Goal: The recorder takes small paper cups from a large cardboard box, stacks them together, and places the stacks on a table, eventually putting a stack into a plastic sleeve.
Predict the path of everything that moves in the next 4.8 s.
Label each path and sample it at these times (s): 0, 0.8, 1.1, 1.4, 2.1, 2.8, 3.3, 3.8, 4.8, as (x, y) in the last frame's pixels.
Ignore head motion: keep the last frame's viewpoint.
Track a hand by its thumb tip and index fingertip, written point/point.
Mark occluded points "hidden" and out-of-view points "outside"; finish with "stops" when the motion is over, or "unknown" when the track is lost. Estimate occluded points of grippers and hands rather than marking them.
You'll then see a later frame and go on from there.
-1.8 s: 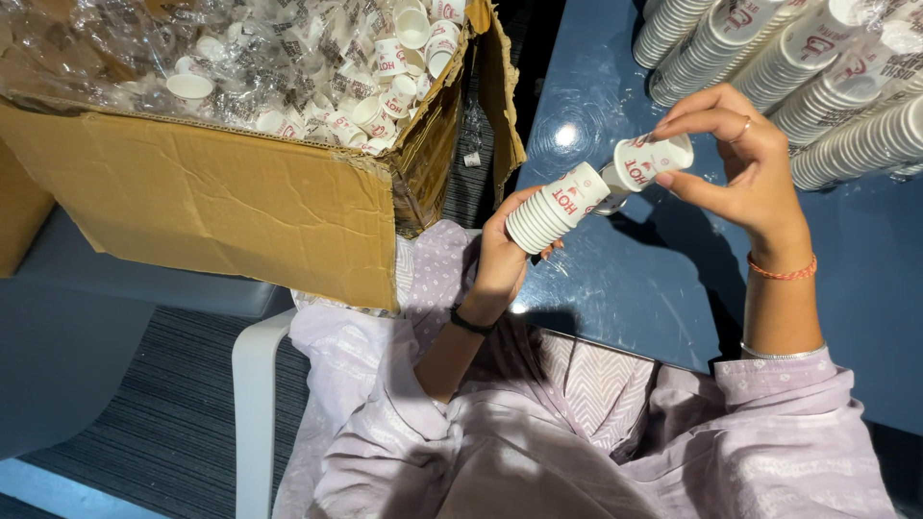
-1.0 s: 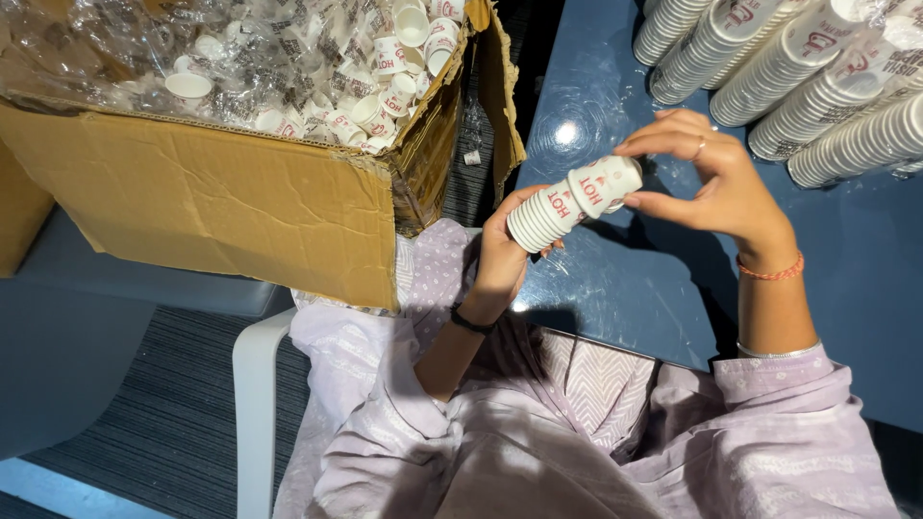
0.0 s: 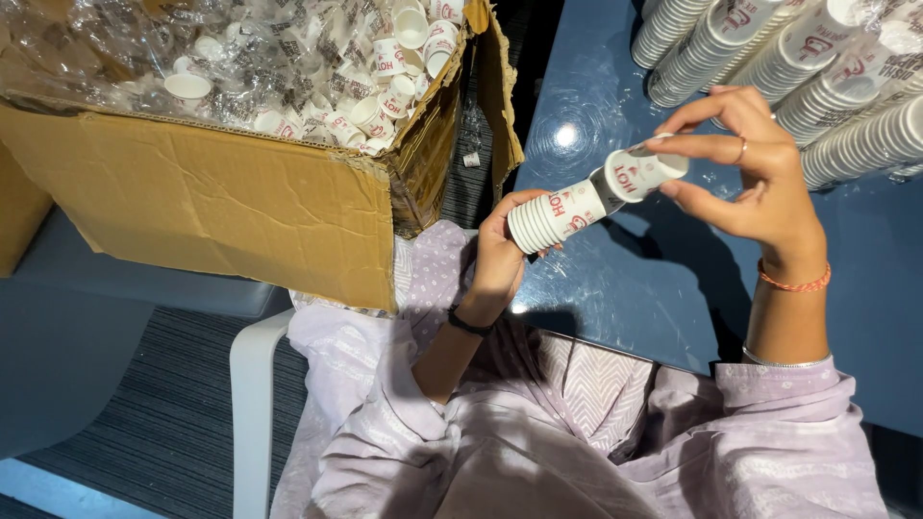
bunch of nested white paper cups: (555, 216) (549, 223) (547, 221) (550, 211) (555, 211) (547, 214) (554, 217) (535, 210) (538, 217)
right hand: (656, 197)/(653, 160) (602, 239)/(593, 198) (602, 245)/(596, 189) (641, 203)/(642, 162) (609, 193)/(621, 145) (612, 191)/(616, 149) (591, 241)/(595, 173) (634, 169)/(642, 137) (611, 213)/(620, 168)

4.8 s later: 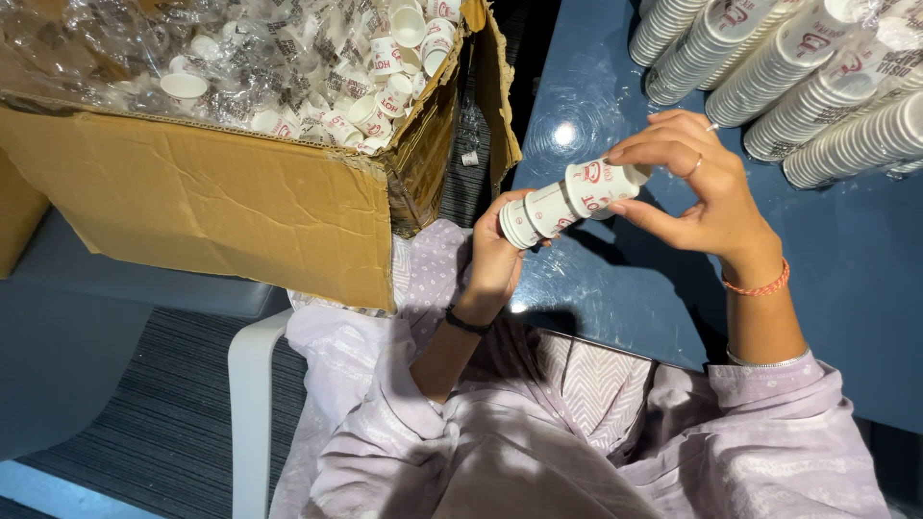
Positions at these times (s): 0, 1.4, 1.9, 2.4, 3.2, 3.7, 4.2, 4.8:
bunch of nested white paper cups: (537, 216) (543, 225) (549, 227) (547, 221) (539, 222) (547, 219) (604, 196) (636, 164)
left hand: (537, 217)/(538, 196) (545, 223)/(543, 202) (544, 223)/(547, 203) (540, 223)/(541, 204) (540, 224)/(549, 194) (542, 221)/(551, 189) (536, 211)/(556, 204) (538, 209)/(563, 209)
right hand: (610, 211)/(619, 167) (623, 190)/(627, 136) (574, 244)/(574, 204) (669, 187)/(673, 121) (619, 220)/(626, 169) (616, 201)/(642, 131) (602, 221)/(631, 186) (632, 174)/(637, 129)

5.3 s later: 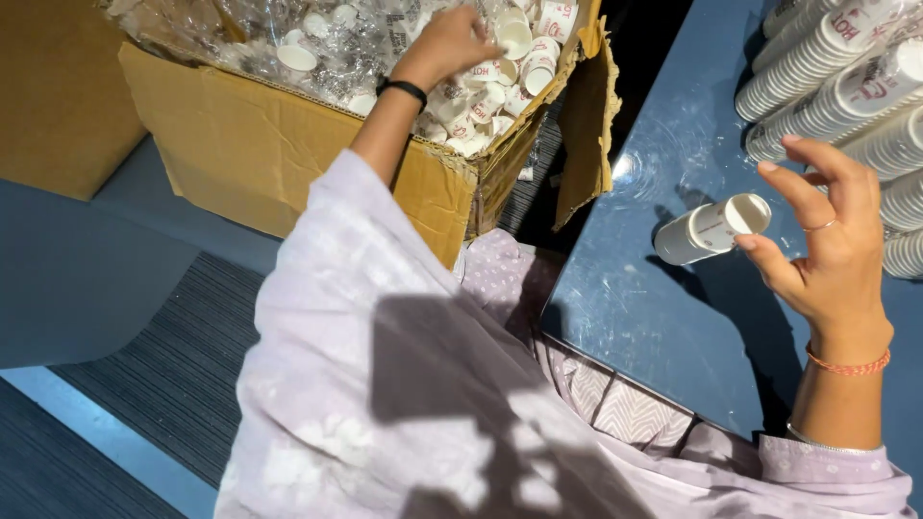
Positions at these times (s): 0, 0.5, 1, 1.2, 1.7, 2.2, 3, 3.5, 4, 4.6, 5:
few nested white paper cups: hidden hidden hidden (478, 99) (588, 131) (631, 211) (636, 215) (643, 223) (654, 254) (779, 190) (756, 203)
left hand: (506, 52)/(480, 46) (470, 165)/(481, 87) (464, 158)/(450, 137) (473, 128)/(485, 101) (589, 166)/(586, 100) (652, 235)/(641, 182) (651, 239)/(629, 189) (655, 256)/(627, 201) (630, 296)/(623, 185) (639, 266)/(620, 165) (643, 265)/(631, 172)
right hand: (728, 225)/(768, 169) (725, 227)/(759, 171) (728, 224)/(764, 167) (729, 225)/(768, 169) (726, 221)/(781, 182) (741, 237)/(817, 194) (737, 227)/(782, 182) (714, 239)/(784, 184) (642, 288)/(668, 247) (741, 219)/(811, 164) (724, 223)/(782, 195)

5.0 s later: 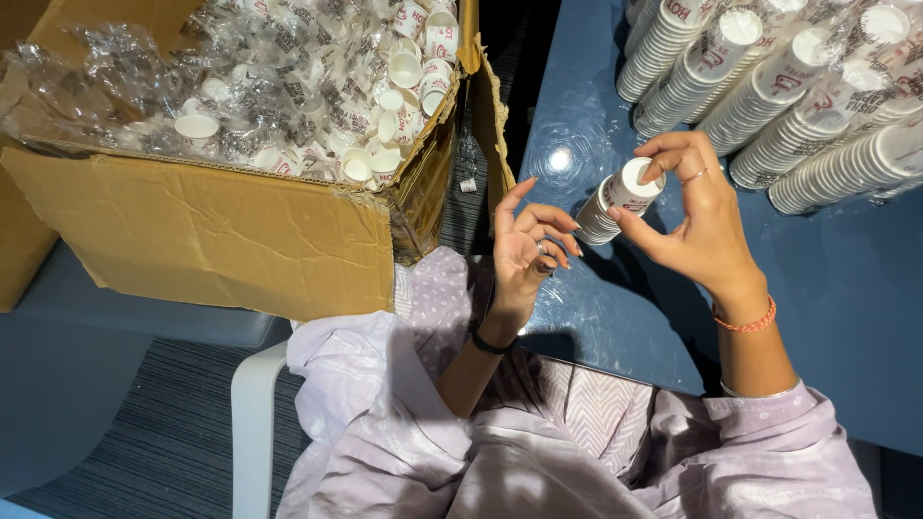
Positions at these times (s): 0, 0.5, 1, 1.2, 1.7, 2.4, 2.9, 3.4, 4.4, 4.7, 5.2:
plastic-wrapped stack of cups: (698, 75) (698, 75) (698, 75) (698, 75) (713, 64) (717, 21) (699, 8) (686, 29) (665, 35) stops
plastic-wrapped stack of cups: (763, 92) (763, 92) (763, 92) (763, 92) (768, 83) (770, 40) (749, 34) (712, 45) stops
plastic-wrapped stack of cups: (809, 124) (809, 124) (809, 124) (809, 124) (827, 109) (828, 56) (799, 55) (757, 58) stops
plastic-wrapped stack of cups: (851, 169) (851, 169) (851, 169) (851, 169) (851, 169) (851, 169) (851, 169) (851, 169) (847, 106) (842, 98) (871, 92)
left hand: (551, 261)/(531, 177) (536, 252)/(538, 182) (517, 201)/(531, 183) (553, 116)/(555, 99) (679, 141)/(656, 8) (706, 91)/outside (693, 81)/outside (674, 98)/outside (572, 156)/(578, 133) (578, 163)/(584, 141) (575, 170)/(577, 141)
right hand: (616, 209)/(654, 175) (682, 151)/(700, 127) (727, 167)/(778, 190) (761, 166)/(868, 142) (716, 153)/(864, 133) (724, 98)/(860, 76) (714, 96)/(836, 73) (719, 130)/(853, 83) (764, 137)/(828, 102) (760, 128)/(848, 112) (793, 129)/(858, 131)

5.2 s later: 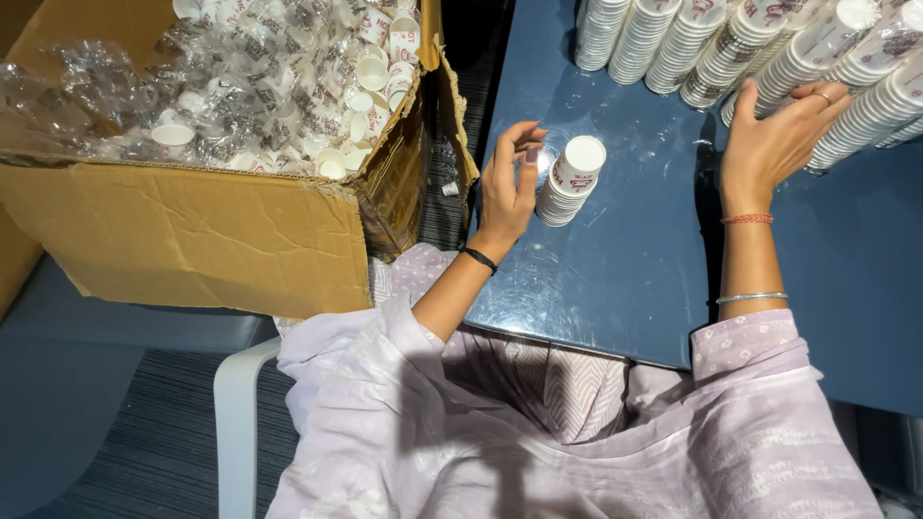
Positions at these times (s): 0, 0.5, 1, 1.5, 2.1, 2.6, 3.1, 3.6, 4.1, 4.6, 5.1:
short stack of white paper cups: hidden hidden hidden hidden (379, 86) (315, 12) (524, 249) (512, 244) (529, 252) (523, 259) (528, 264)
plastic-wrapped stack of cups: (800, 61) (782, 79) stops
left hand: (533, 151)/(534, 125) (412, 62)/(396, 50) (392, 71)/(397, 48) (385, 67)/(387, 59) (360, 99)/(385, 77) (328, 20)/outside (518, 249)/(522, 217) (508, 242)/(505, 231) (513, 240)/(513, 237) (515, 251)/(510, 244) (519, 252)/(519, 245)
right hand: (740, 102)/(797, 99) (652, 127)/(661, 116) (640, 123)/(658, 101) (633, 125)/(653, 103) (636, 132)/(657, 102) (661, 114)/(674, 95) (578, 285)/(569, 202) (620, 160)/(642, 125) (558, 230)/(576, 195) (579, 238)/(610, 185) (603, 167)/(632, 141)

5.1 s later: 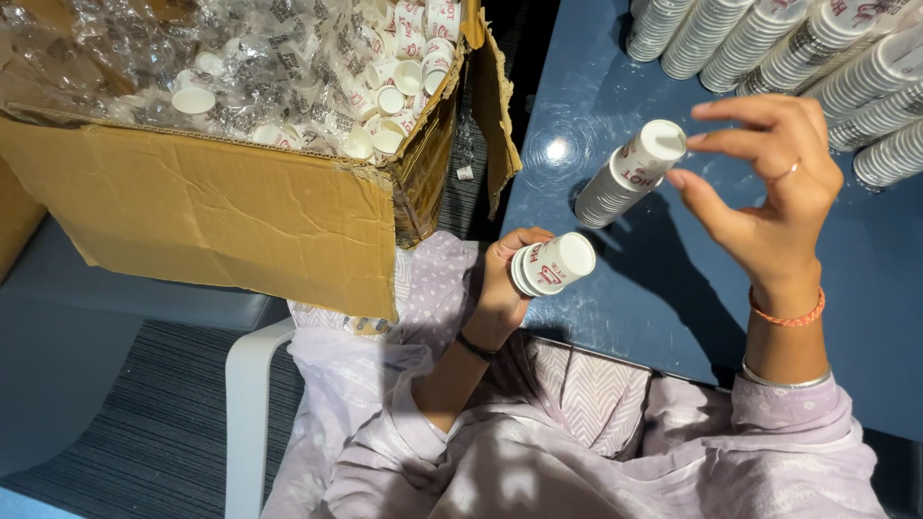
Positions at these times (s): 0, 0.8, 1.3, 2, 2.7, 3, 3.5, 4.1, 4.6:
short stack of white paper cups: (552, 264) (555, 271) (547, 268) (561, 269) (671, 148) (664, 154) stops
clear plastic sleeve: hidden hidden hidden hidden hidden hidden (308, 64) (478, 95) (686, 232)
left hand: (546, 251)/(547, 244) (550, 255)/(547, 247) (548, 250)/(552, 240) (553, 258)/(562, 239) (557, 248)/(563, 241) (543, 240)/(562, 246) (343, 117)/(327, 95) (440, 113)/(415, 82) (550, 277)/(551, 237)
right hand: (660, 171)/(698, 147) (652, 163)/(694, 112) (562, 302)/(556, 259) (588, 283)/(600, 234) (659, 160)/(686, 118) (735, 144)/(723, 117) (775, 143)/(745, 128) (816, 203)/(744, 184) (623, 235)/(633, 211)

